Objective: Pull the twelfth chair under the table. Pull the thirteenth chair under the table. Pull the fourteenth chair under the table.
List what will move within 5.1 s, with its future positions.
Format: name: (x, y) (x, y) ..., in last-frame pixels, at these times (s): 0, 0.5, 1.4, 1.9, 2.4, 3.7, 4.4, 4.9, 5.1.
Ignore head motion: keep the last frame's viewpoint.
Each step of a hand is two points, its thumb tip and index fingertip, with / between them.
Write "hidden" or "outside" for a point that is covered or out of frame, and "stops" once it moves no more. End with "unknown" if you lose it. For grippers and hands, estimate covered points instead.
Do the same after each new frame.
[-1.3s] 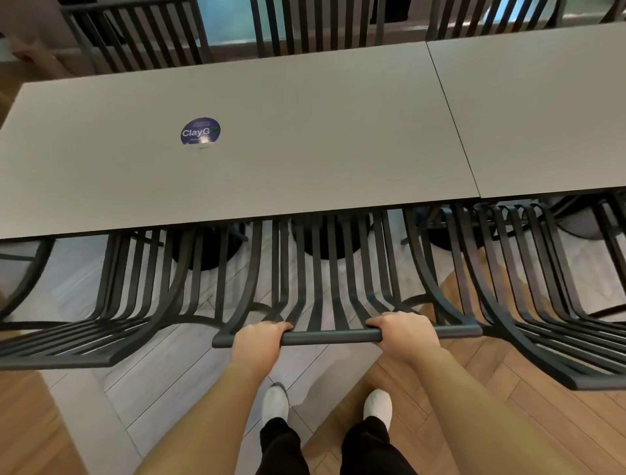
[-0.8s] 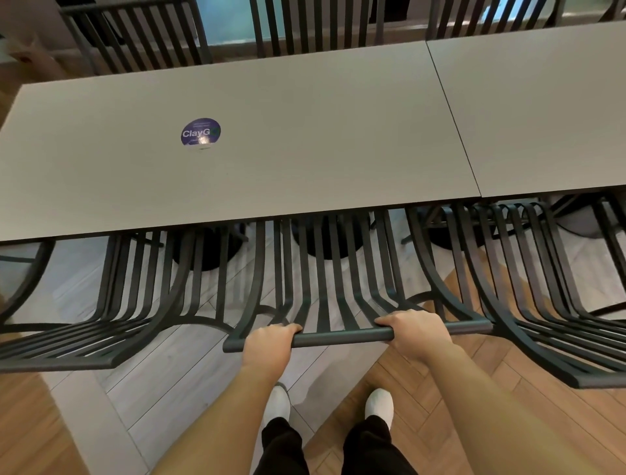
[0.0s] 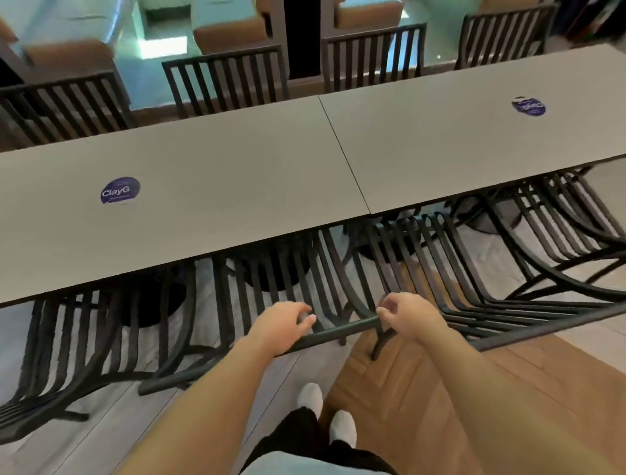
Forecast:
dark slatted armchair: (440, 279) (440, 279) (440, 279) (449, 285) (455, 270) (454, 261) (444, 258) stops
left hand: (315, 314)/(312, 306) (396, 296)/(389, 299) (519, 322)/(498, 320) (495, 341)/(488, 322) (493, 313)/(492, 296) (504, 294)/(495, 277) outside outside outside
right hand: (378, 308)/(384, 308) (460, 300)/(463, 305) (571, 309)/(572, 311) (576, 322)/(562, 314) (581, 293)/(568, 289) (574, 273)/(560, 267) outside outside outside

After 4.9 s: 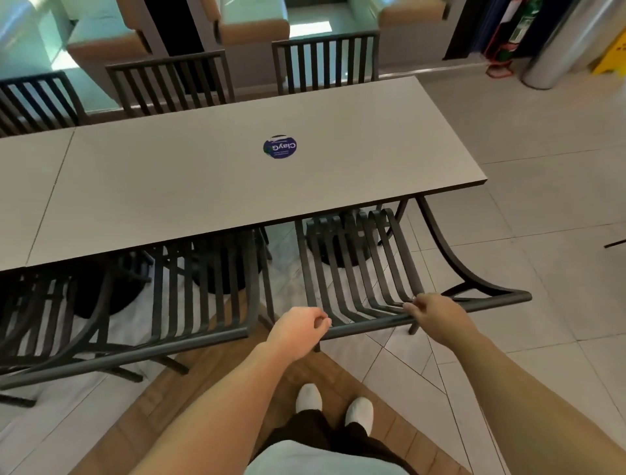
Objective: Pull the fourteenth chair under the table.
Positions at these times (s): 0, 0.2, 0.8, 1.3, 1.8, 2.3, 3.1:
left hand: (329, 318)/(328, 315) (346, 315)/(344, 311) (373, 326)/(370, 310) (373, 332)/(379, 314) (374, 304)/(377, 291) (373, 304)/(375, 290) (369, 305)/(370, 291)
right hand: (405, 303)/(415, 316) (413, 305)/(425, 315) (440, 319)/(443, 308) (455, 311)/(447, 301) (450, 288)/(443, 276) (447, 289)/(439, 277) (443, 291)/(435, 282)

